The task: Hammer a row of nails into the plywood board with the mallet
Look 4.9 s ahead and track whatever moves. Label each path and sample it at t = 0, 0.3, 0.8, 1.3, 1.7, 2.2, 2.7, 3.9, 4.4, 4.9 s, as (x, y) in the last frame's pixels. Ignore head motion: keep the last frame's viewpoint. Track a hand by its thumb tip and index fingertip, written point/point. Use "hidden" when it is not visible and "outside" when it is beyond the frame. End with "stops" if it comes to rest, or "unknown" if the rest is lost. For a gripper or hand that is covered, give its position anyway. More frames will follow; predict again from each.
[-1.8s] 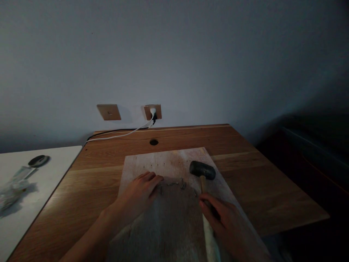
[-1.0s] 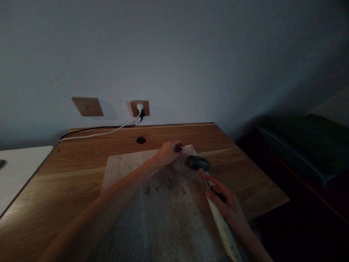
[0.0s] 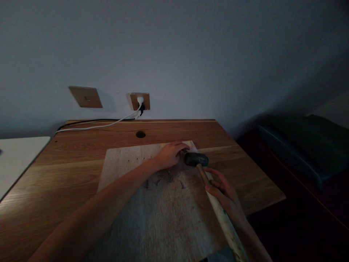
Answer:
right hand: (205, 184)/(203, 171) (206, 184)/(203, 171) (205, 184)/(203, 172) (203, 185)/(202, 171) (204, 178)/(203, 164) (202, 171)/(199, 161) (202, 172)/(198, 162) (202, 172)/(199, 163) (202, 173)/(198, 163) (204, 173)/(204, 168)

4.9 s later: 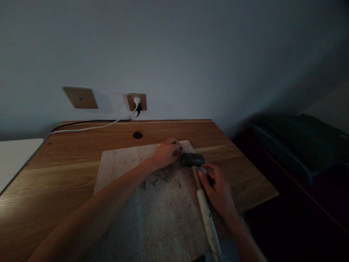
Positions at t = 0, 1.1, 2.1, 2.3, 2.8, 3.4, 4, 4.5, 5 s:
black rubber mallet with wooden handle: (200, 190) (215, 173) (205, 175) (206, 174) (205, 176) (206, 181) stops
small metal nail: (179, 184) hidden hidden hidden hidden hidden hidden (170, 149) (171, 151)
left hand: (178, 153)/(182, 151) (180, 155)/(180, 152) (179, 155)/(180, 151) (178, 154)/(181, 152) (179, 154)/(181, 152) (178, 153)/(180, 145) (180, 182)/(180, 191) (168, 152)/(172, 150) (168, 153)/(173, 151)
right hand: (201, 172)/(201, 168) (206, 172)/(212, 182) (198, 175)/(196, 168) (198, 174)/(197, 167) (197, 176)/(196, 168) (198, 180)/(198, 172) stops

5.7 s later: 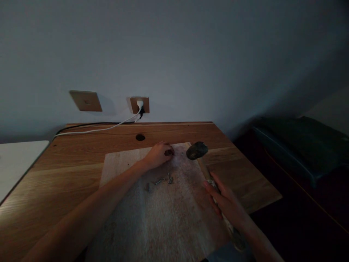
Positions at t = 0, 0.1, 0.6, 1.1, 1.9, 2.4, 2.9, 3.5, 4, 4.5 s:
black rubber mallet with wooden handle: (210, 181) (206, 180) (196, 180) (198, 193) (201, 190) hidden hidden (188, 182) (193, 186) (196, 193)
left hand: (171, 156)/(173, 155) (170, 156)/(174, 155) (171, 156)/(174, 155) (169, 176)/(164, 173) (155, 157)/(158, 158) (162, 157)/(166, 156) (164, 157)/(164, 156) (162, 158)/(165, 157) (161, 161)/(164, 158) (157, 168)/(157, 167)
right hand: (202, 180)/(200, 173) (198, 180)/(196, 172) (190, 180)/(189, 170) (195, 194)/(192, 183) (196, 191)/(194, 183) unknown

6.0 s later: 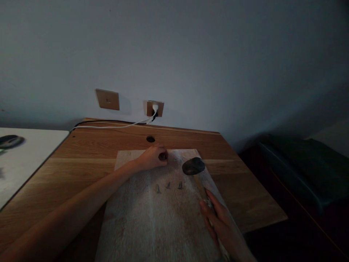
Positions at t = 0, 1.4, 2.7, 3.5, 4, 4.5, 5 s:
black rubber mallet with wooden handle: (206, 199) (190, 187) (198, 198) (198, 198) (196, 199) (182, 184) (183, 187)
small metal nail: (168, 186) (168, 186) hidden (161, 156) stops
left hand: (164, 161)/(165, 160) (162, 161)/(167, 162) (160, 181)/(163, 182) (158, 161)/(160, 161) (157, 162)/(161, 161) (155, 161)/(164, 153) (154, 161)/(163, 154)
right hand: (201, 198)/(199, 189) (183, 187)/(182, 178) (193, 199)/(193, 189) (193, 198)/(192, 189) (191, 199)/(190, 187) (176, 185)/(173, 174) (177, 189)/(175, 177)

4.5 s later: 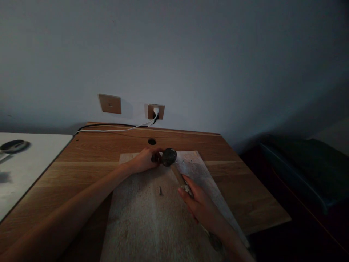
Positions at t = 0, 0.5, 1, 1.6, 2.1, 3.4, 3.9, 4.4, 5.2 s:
black rubber mallet with wooden handle: (184, 186) (185, 189) (192, 197) (192, 197) (192, 197) (180, 188) (177, 190) (195, 191) (204, 199)
small metal nail: (161, 191) (161, 191) (159, 176) (156, 159) (155, 160) (154, 160) (152, 160) (153, 163) (153, 163)
right hand: (178, 187)/(175, 176) (179, 191)/(177, 179) (186, 197)/(183, 187) (186, 197)/(183, 186) (186, 198)/(183, 187) (174, 189)/(171, 178) (172, 191)/(169, 178) (189, 194)/(188, 180) (201, 200)/(197, 190)

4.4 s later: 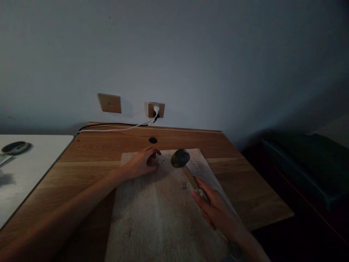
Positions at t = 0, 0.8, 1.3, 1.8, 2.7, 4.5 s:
black rubber mallet with wooden handle: (197, 189) (207, 197) (207, 198) (207, 199) (179, 189) hidden
left hand: (154, 166)/(160, 157) (189, 192)/(184, 192) (146, 162)/(150, 161) (147, 162)/(150, 163) (147, 164)/(154, 158) (155, 165)/(157, 167)
right hand: (191, 192)/(189, 178) (203, 197)/(200, 188) (203, 199)/(201, 188) (202, 200)/(202, 191) (173, 189)/(174, 177) unknown

